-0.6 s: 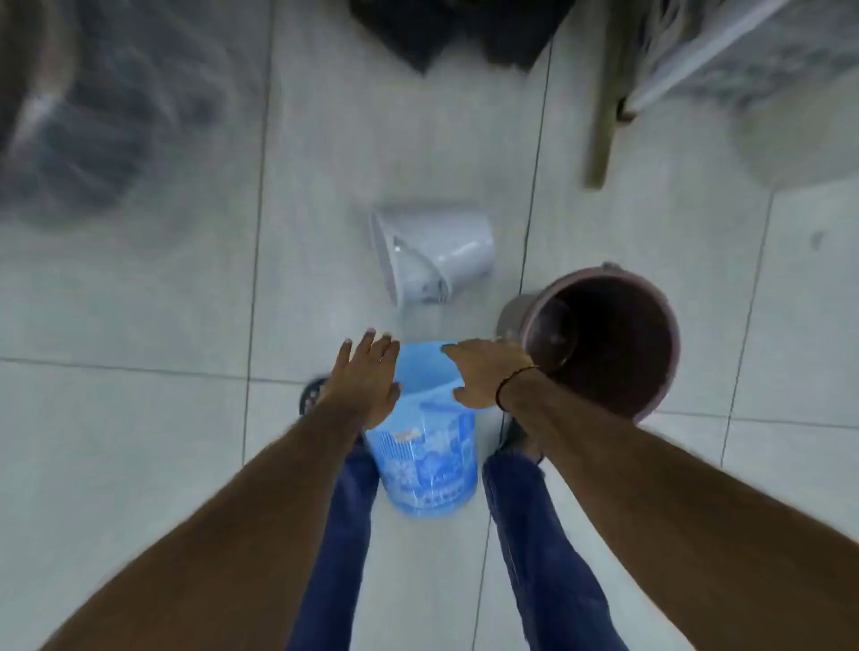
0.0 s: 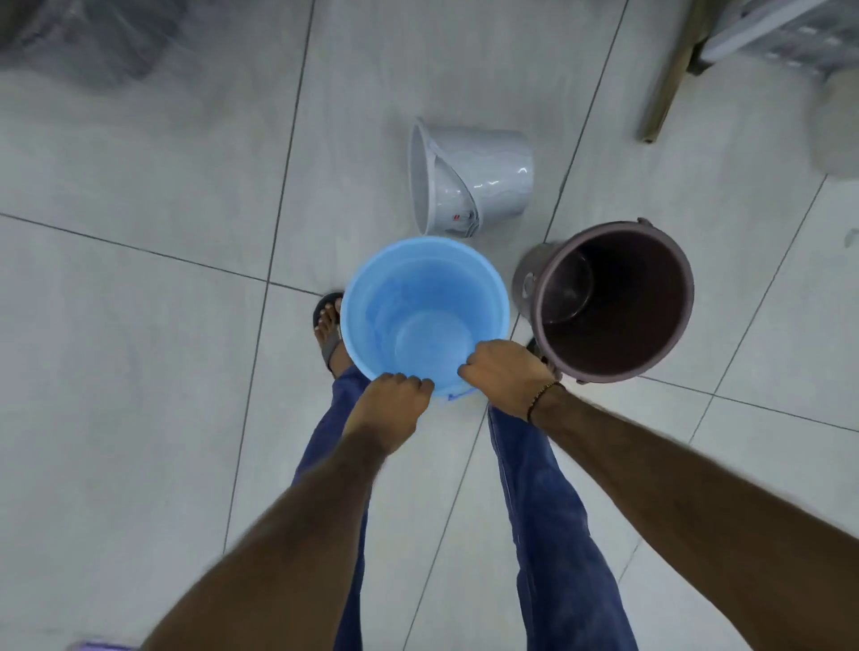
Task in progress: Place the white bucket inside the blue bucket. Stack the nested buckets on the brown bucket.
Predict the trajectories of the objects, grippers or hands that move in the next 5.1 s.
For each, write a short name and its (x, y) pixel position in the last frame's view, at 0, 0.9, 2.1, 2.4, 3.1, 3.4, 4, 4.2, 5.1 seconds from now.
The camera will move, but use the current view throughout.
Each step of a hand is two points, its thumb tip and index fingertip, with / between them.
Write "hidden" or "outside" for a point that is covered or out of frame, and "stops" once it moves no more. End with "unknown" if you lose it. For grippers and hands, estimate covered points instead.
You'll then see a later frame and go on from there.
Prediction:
blue plastic bucket: (425, 318) (446, 367) (446, 367) (446, 367) (446, 367) (446, 367) (446, 367) (446, 367) (440, 372)
small white bucket: (470, 179) (470, 179) (408, 170) (413, 184) (460, 185) (489, 384) (444, 371) (446, 387) (457, 390)
left hand: (396, 410)/(412, 402) (462, 352)/(466, 341) (388, 260)/(400, 256) (391, 255)/(393, 236) (394, 314)/(410, 289) (419, 512)/(439, 481) (419, 436)/(425, 415) (425, 438)/(398, 401) (399, 370)/(371, 359)
right hand: (489, 371)/(476, 373) (517, 319)/(496, 301) (450, 222)/(442, 232) (444, 240)/(451, 233) (521, 302)/(546, 300) (554, 485)/(579, 467) (474, 426)/(485, 414) (484, 413)/(495, 383) (520, 386)/(534, 369)

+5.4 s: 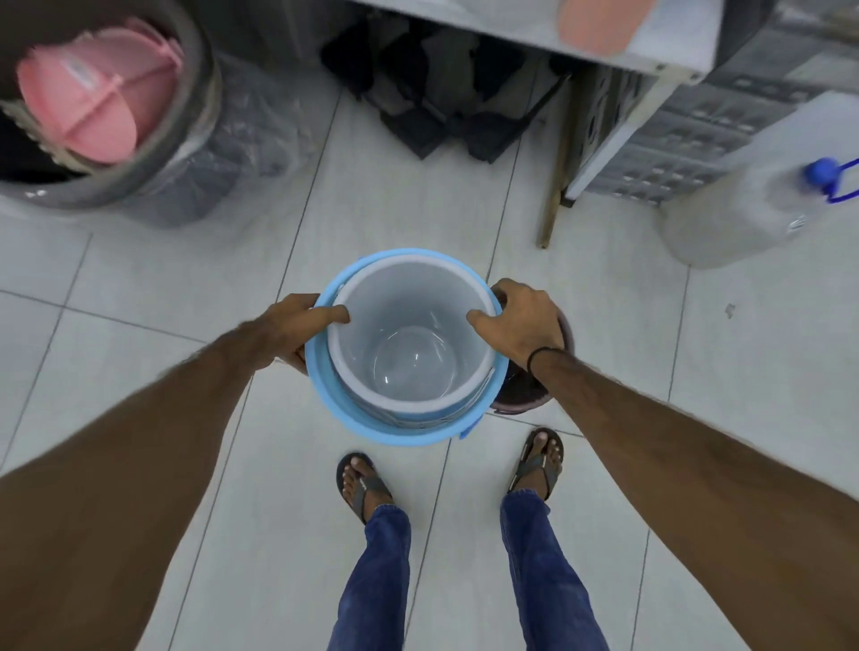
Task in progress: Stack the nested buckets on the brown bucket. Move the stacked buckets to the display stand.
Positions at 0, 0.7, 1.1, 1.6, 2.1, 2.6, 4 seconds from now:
blue plastic bucket: (407, 348) (538, 348) (529, 361) (511, 365) (491, 349) (377, 41) outside
small white bucket: (411, 334) (570, 331) (555, 342) (522, 349) (504, 326) outside outside
dark brown bucket: (534, 380) (534, 380) (534, 380) (534, 380) (501, 325) (400, 156) outside
left hand: (347, 320)/(338, 321) (520, 322)/(516, 312) (508, 333)/(500, 318) (477, 355)/(466, 330) (440, 319)/(433, 331) outside outside
right hand: (471, 313)/(486, 308) (633, 299)/(641, 323) (605, 321)/(621, 344) (566, 343)/(588, 347) (549, 305)/(567, 324) outside outside

